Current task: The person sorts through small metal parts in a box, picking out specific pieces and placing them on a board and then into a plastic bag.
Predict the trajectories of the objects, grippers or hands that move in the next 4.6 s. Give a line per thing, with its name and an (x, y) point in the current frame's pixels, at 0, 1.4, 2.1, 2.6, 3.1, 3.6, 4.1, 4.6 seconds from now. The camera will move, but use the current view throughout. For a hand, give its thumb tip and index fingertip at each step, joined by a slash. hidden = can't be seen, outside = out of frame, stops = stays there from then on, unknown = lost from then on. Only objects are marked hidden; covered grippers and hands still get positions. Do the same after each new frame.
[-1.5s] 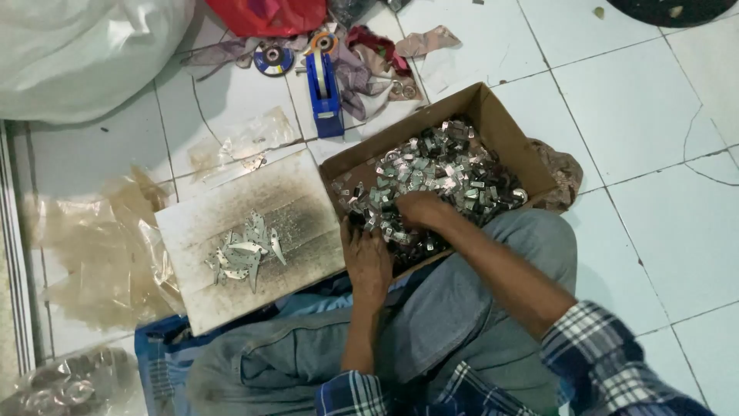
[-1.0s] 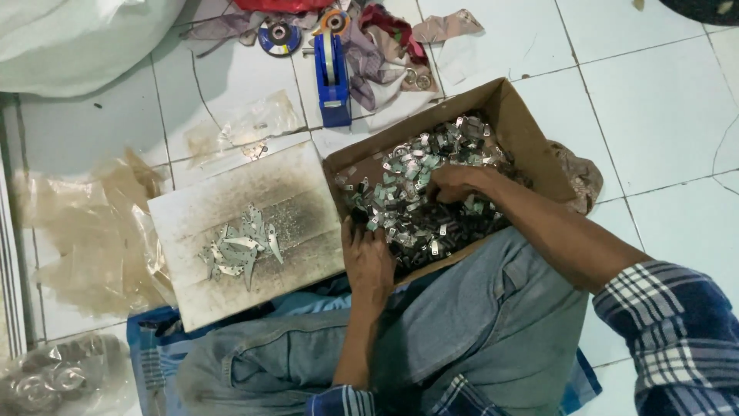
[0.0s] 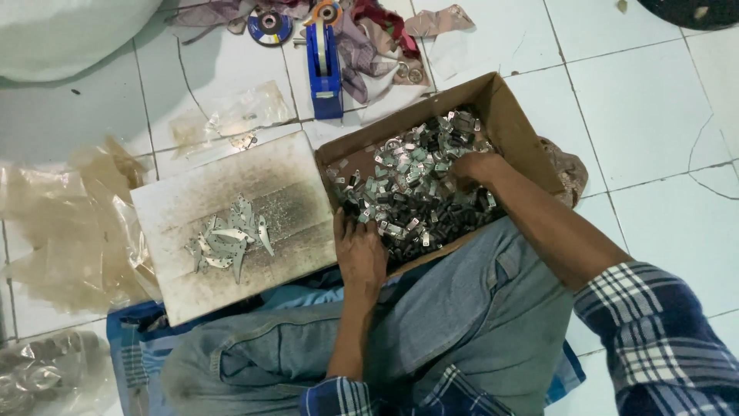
left hand: (379, 229)/(376, 229) (371, 225)/(373, 230) (376, 234)/(373, 230) (376, 233)/(373, 230) (377, 229)/(372, 226) (371, 237)/(371, 220) (370, 229)/(364, 212) (375, 229)/(368, 214)
right hand: (462, 173)/(466, 177) (469, 132)/(474, 136) (459, 140)/(462, 143) (440, 135)/(445, 138) (438, 143)/(437, 135) (410, 165)/(411, 158) (438, 152)/(440, 158) (439, 142)/(442, 144)

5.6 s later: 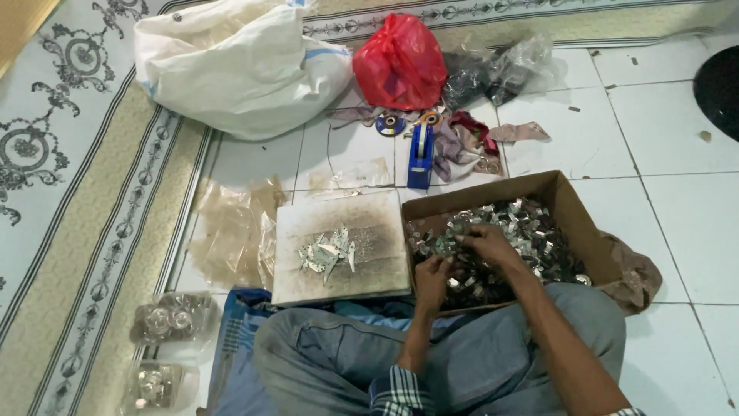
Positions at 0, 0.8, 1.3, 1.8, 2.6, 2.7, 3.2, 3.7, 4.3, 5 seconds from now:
small flat metal pieces: (457, 239) (449, 252) (469, 246) (464, 248) (439, 267) (425, 269) (358, 256) hidden hidden hidden
left hand: (456, 258)/(458, 265) (459, 270)/(460, 259) (464, 262)/(466, 255) (464, 264)/(457, 259) (427, 269)/(430, 262) (408, 285)/(410, 275) (341, 248)/(335, 243) (352, 252)/(332, 241) (350, 245)/(322, 233) (469, 267)/(472, 244)
right hand: (457, 243)/(461, 241) (449, 254)/(461, 251) (471, 253)/(472, 238) (475, 250)/(468, 244) (449, 274)/(453, 260) (423, 287)/(428, 274) (367, 259)/(368, 241) (369, 256)/(365, 246) (367, 257)/(364, 246) (502, 236)/(505, 230)

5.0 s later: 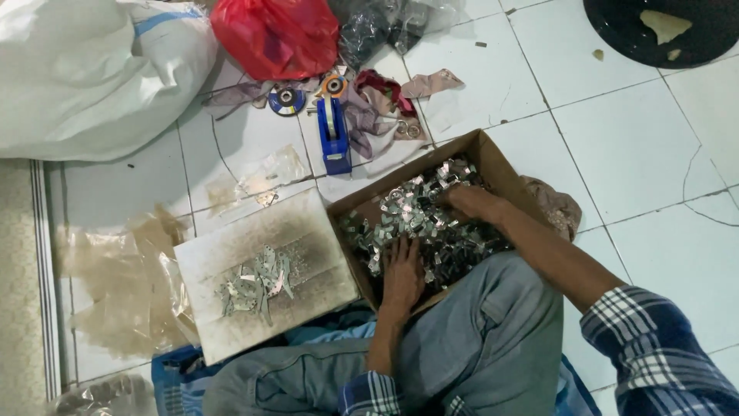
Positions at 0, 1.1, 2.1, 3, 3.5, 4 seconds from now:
right hand: (444, 217)/(445, 209) (458, 194)/(467, 198) (443, 183)/(452, 186) (444, 206)/(457, 202) (459, 226)/(450, 220) (475, 185)/(487, 189)

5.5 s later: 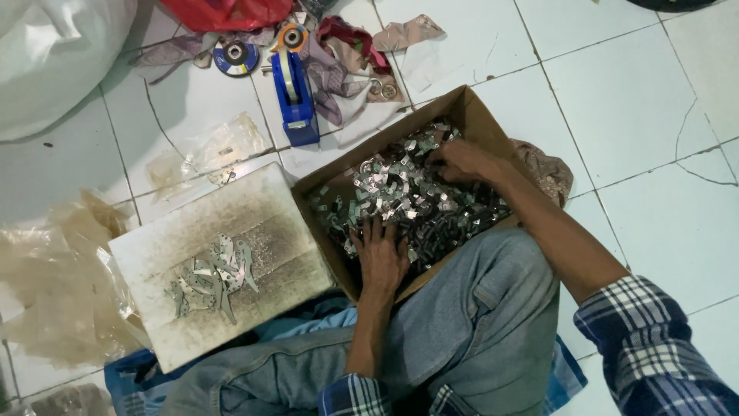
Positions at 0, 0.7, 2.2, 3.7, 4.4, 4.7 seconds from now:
left hand: (404, 242)/(394, 227) (403, 243)/(395, 228) (401, 272)/(396, 260) (400, 281)/(397, 278) stops
right hand: (442, 185)/(431, 159) (444, 195)/(423, 182) (419, 187)/(421, 186) (387, 225)/(381, 218) (390, 187)/(399, 188) (399, 201)/(405, 199)

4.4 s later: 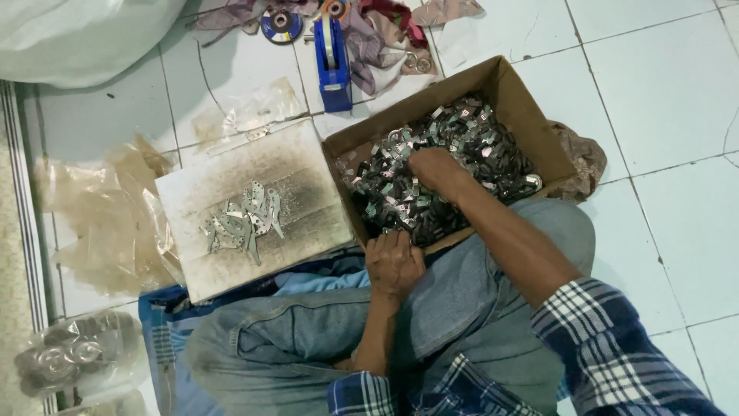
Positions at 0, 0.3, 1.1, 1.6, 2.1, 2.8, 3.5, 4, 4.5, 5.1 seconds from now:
small flat metal piece: hidden hidden hidden (402, 174) (399, 215) (302, 248) hidden hidden hidden hidden
left hand: (410, 244)/(409, 243) (410, 244)/(409, 244) (407, 242)/(407, 244) (406, 225)/(387, 209) (397, 234)/(401, 222) (303, 247)/(306, 241) (251, 251)/(236, 243) (353, 209)/(344, 195) (365, 210)/(372, 193) (363, 210)/(372, 195)
right hand: (413, 170)/(421, 172) (419, 180)/(425, 180) (431, 174)/(441, 181) (408, 184)/(400, 168) (409, 204)/(404, 200) (361, 217)/(356, 191) (268, 261)/(256, 227) (398, 188)/(387, 177) (403, 221)/(414, 221) (410, 203)/(396, 183)

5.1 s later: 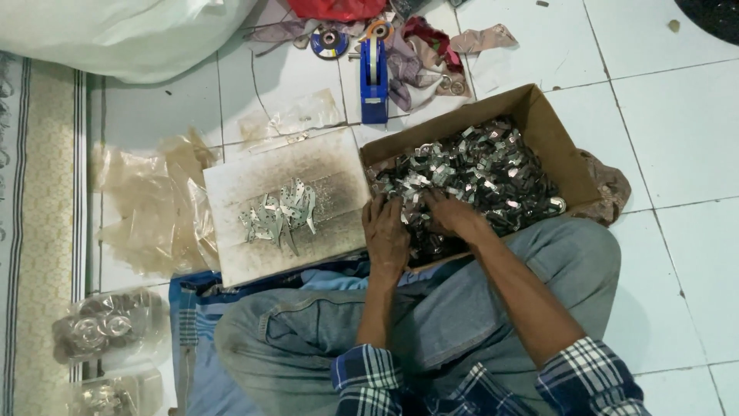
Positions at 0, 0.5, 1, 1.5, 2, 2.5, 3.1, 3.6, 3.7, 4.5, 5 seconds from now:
left hand: (395, 215)/(405, 201) (399, 215)/(406, 198) (403, 218)/(407, 196) (409, 238)/(403, 202) (411, 215)/(396, 192) (422, 212)/(407, 191) (406, 216)/(408, 191) (408, 215)/(407, 190) (410, 214)/(406, 189) (404, 220)/(409, 195) (401, 203)/(395, 175)
right hand: (435, 215)/(424, 195) (420, 214)/(420, 207) (419, 206)/(420, 207) (433, 213)/(439, 215) (413, 196)/(410, 190) (418, 181)/(416, 170) (426, 167)/(423, 162) (434, 178)/(430, 170) (424, 189)/(418, 188) (423, 174)/(429, 167) (424, 186)/(422, 177)

